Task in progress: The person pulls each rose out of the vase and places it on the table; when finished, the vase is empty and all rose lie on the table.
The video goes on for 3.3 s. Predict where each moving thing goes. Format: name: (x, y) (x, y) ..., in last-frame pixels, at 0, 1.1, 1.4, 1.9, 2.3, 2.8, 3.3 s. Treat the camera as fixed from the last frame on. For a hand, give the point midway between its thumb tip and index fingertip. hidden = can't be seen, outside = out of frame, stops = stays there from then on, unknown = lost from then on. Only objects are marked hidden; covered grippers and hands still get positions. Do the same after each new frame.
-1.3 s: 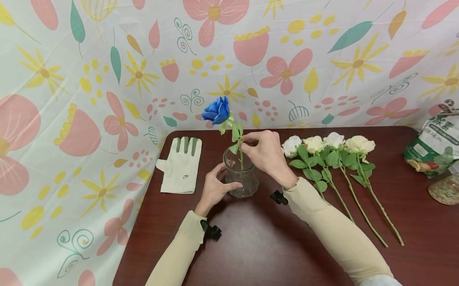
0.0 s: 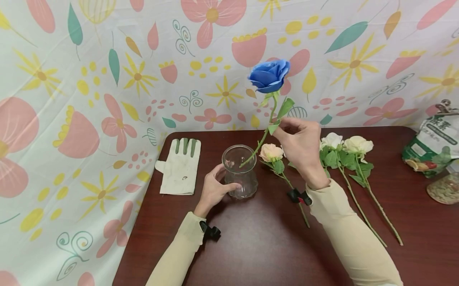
blue rose: (273, 97) (358, 91) (371, 112) (382, 139) (387, 152) (378, 161) hidden
right hand: (279, 127) (347, 128) (363, 138) (375, 156) (383, 168) (378, 175) unknown

